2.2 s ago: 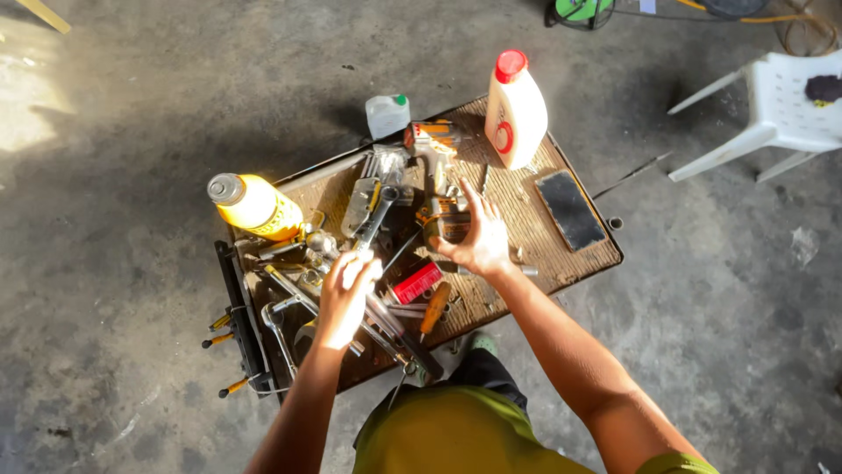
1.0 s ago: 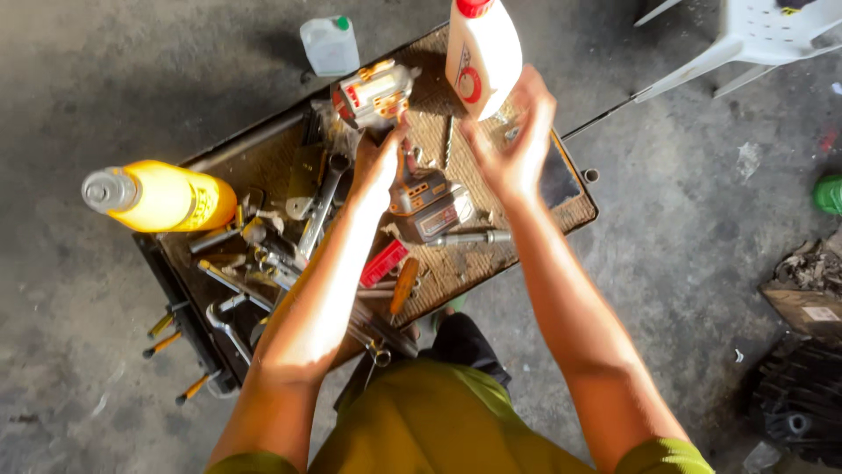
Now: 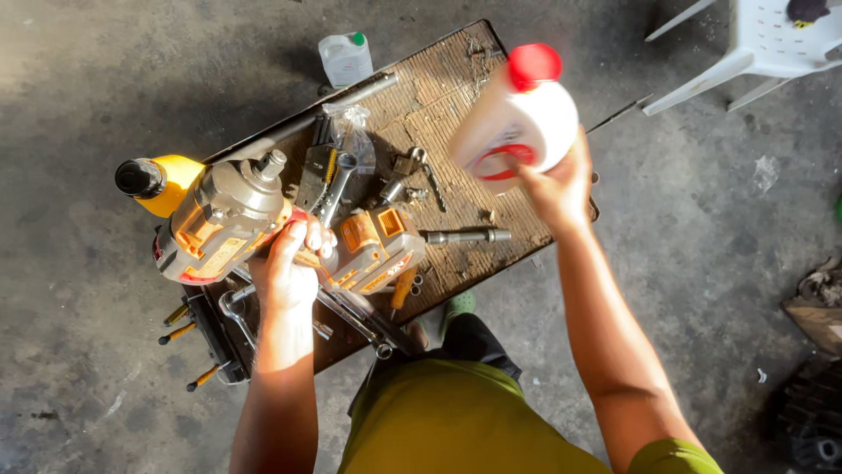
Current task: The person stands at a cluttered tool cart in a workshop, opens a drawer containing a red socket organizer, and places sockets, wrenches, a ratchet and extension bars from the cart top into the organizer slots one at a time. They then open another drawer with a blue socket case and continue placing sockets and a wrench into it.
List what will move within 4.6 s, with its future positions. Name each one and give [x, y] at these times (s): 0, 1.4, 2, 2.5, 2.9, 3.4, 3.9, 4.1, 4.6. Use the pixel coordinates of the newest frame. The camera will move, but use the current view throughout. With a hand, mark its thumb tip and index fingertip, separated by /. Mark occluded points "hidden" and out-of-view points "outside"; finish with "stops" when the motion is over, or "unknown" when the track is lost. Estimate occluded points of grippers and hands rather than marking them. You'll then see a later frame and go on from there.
orange cordless impact wrench: [283, 237] [404, 78] [418, 58] stops
white bottle with red cap: [517, 121] [629, 297] [667, 227] [494, 34] [480, 36] [482, 24] stops
left hand: [298, 224]/[298, 216] [449, 95]/[426, 76] [475, 279]/[463, 258] [443, 336]/[427, 321] [421, 336]/[401, 325] [366, 339]/[336, 334] [340, 402]/[326, 404] [359, 406]/[348, 404] outside/[345, 470]
right hand: [503, 157]/[544, 112] [636, 306]/[674, 301] [678, 244]/[733, 231] [505, 58]/[547, 27] [490, 59]/[531, 32] [521, 92]/[574, 37] [479, 292]/[455, 305] [472, 268]/[449, 283] [482, 291]/[449, 301]

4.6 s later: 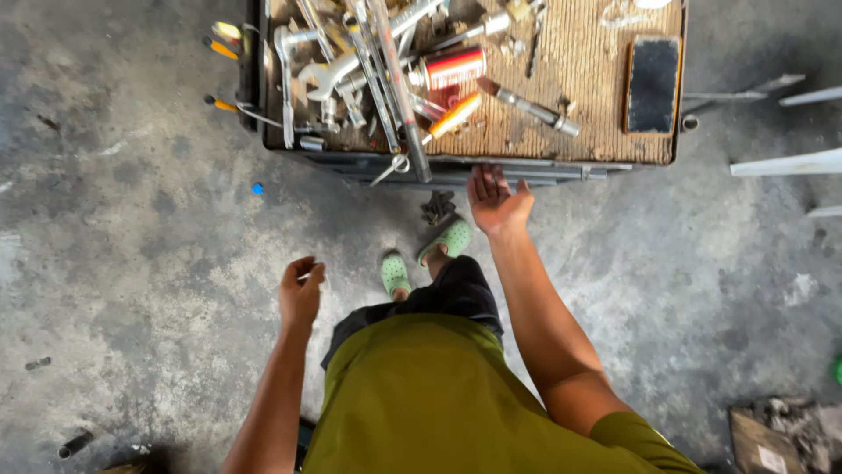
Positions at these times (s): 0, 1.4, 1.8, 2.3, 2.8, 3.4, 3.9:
black drawer with red socket organizer: [460, 172] [464, 223] [461, 236] [461, 255] [458, 261] stops
left hand: [321, 263]/[314, 256] [332, 268]/[325, 259] [357, 314]/[351, 297] [357, 350]/[348, 335] [352, 368]/[343, 364] [369, 329]/[364, 320] [418, 196]/[412, 178]
right hand: [529, 173]/[494, 161] [551, 308]/[535, 309] [536, 323]/[557, 309] [517, 359]/[541, 341] [513, 388]/[536, 372] [489, 303]/[498, 296] [428, 202]/[431, 176]

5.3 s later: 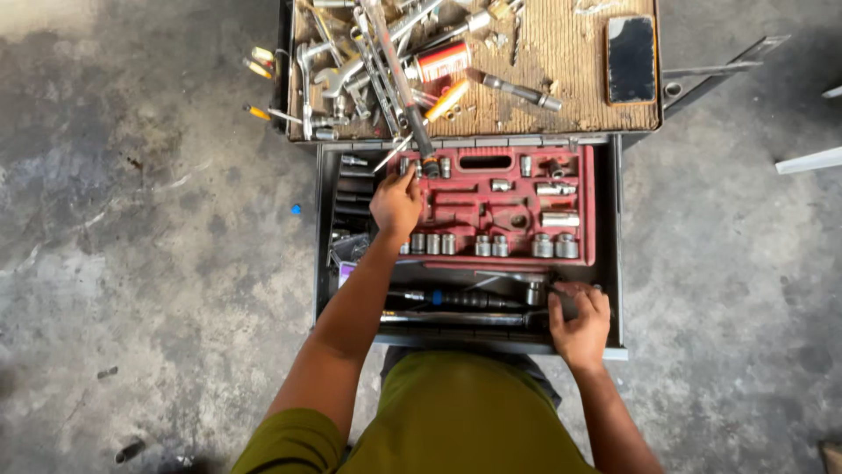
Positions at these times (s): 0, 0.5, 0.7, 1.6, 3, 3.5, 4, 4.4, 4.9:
small chrome socket: [324, 133] [318, 136] [323, 131] [429, 212] hidden hidden hidden hidden hidden
left hand: [418, 175]/[416, 160] [337, 134]/[310, 131] [341, 125]/[311, 120] [429, 225]/[428, 198] [484, 206]/[498, 165] [600, 327]/[615, 282] [602, 368]/[609, 330] [536, 388]/[543, 359] [415, 257]/[414, 229]
right hand: [553, 295]/[560, 286] [542, 293]/[547, 284] [544, 288]/[549, 282] [551, 283]/[556, 280] [544, 281]/[549, 280] [545, 279]/[550, 277] [542, 282]/[548, 281] [537, 282]/[544, 281] [553, 276]/[557, 274]

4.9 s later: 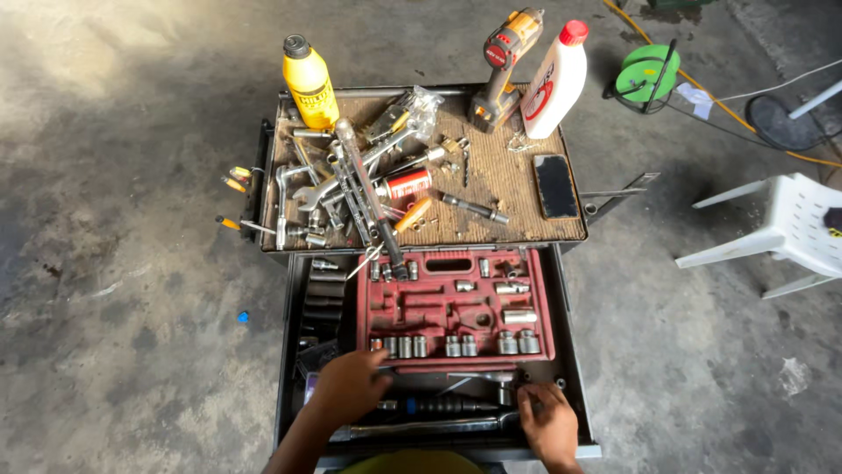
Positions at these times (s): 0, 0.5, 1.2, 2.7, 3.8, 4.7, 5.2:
long dark extension bar: [403, 165] [403, 165] [412, 163] [306, 138] [340, 220] [372, 260] [236, 183]
large chrome socket: [435, 153] [435, 153] [435, 153] [272, 102] [260, 234] [256, 241] [83, 219]
long combination wrench: [355, 198] [355, 198] [355, 198] [355, 198] [417, 209] [473, 226] [462, 311]
left hand: [391, 379]/[388, 349] [358, 357]/[353, 345] [435, 148]/[429, 149] [295, 86]/[292, 94] [272, 200]/[287, 223] [266, 227]/[289, 252] [65, 201]/[121, 223]
right hand: [522, 390]/[525, 388] [519, 381]/[524, 380] [529, 372]/[533, 372] [513, 375]/[517, 374] [523, 371]/[528, 369] [456, 288]/[457, 279] [482, 359]/[492, 330]

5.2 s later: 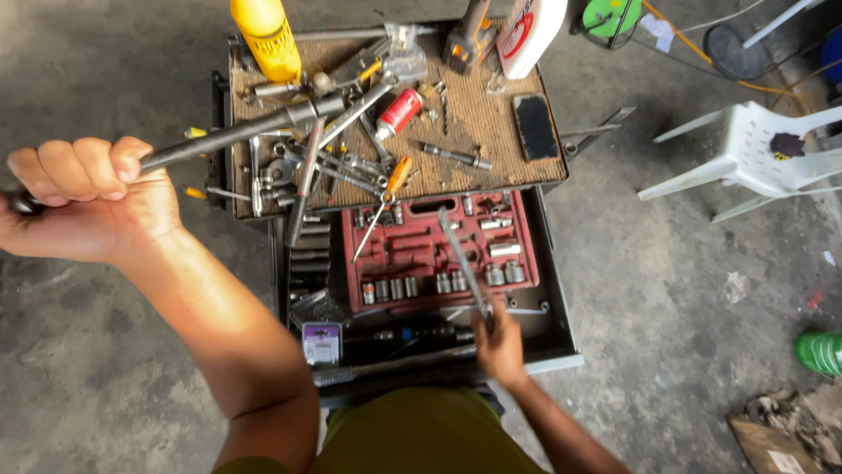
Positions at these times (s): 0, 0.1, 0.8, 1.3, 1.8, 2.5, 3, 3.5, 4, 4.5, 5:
long dark extension bar: [197, 147] [205, 180] [280, 289] [439, 313] [352, 365] [359, 364] [358, 358] [334, 368] [313, 335] [355, 342] [386, 290]
large chrome socket: [22, 203] [50, 216] [281, 272] [465, 289] [754, 302] [476, 278] stops
long combination wrench: [463, 266] [478, 247] [502, 188] stops
left hand: outside/[71, 203] [55, 203]/[118, 222] [329, 282]/[311, 285] [460, 331]/[462, 316] [391, 335]/[372, 355] [385, 341]/[363, 368] [385, 338]/[361, 364] [362, 343]/[342, 373] [342, 307]/[337, 335] [304, 304]/[314, 328] [328, 287]/[344, 265]
right hand: [475, 308]/[482, 279] [484, 283]/[491, 263] [496, 177]/[498, 178] [480, 281]/[457, 277] [766, 289]/[744, 271] [481, 297]/[481, 272] [482, 292]/[474, 270] [531, 262]/[525, 245] [470, 309]/[470, 303] [412, 343]/[403, 330] [457, 299]/[439, 304]

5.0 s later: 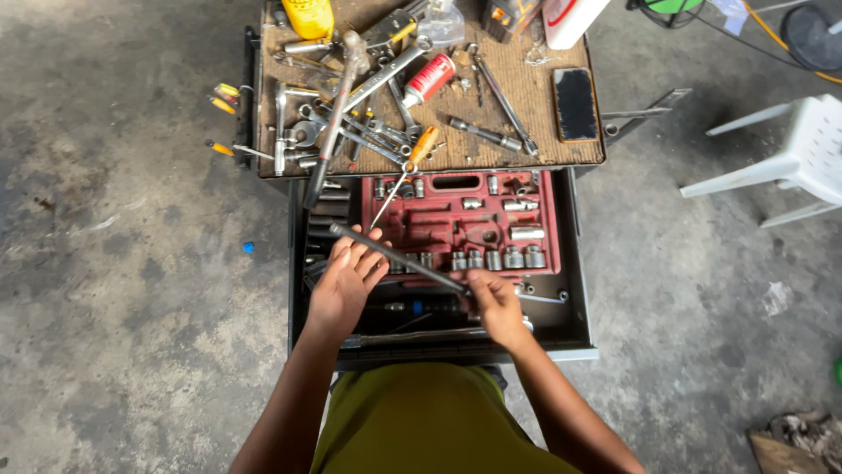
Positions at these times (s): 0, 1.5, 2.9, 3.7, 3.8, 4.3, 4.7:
long dark extension bar: [401, 259] hidden hidden hidden [405, 312] hidden hidden
chrome handle with socket attached: [497, 293] [497, 293] [496, 291] [493, 293] [492, 297] [430, 281] [434, 288]
left hand: [343, 250]/[361, 230] [354, 305]/[342, 312] [418, 313]/[412, 295] [443, 314]/[441, 294] [451, 315]/[449, 292] [425, 292]/[407, 300] [427, 298]/[412, 304]
right hand: [473, 275]/[454, 279] [448, 325]/[446, 306] [507, 303]/[527, 279] [503, 305]/[535, 271] [504, 307]/[537, 271] [493, 303]/[486, 293] [490, 299]/[489, 299]

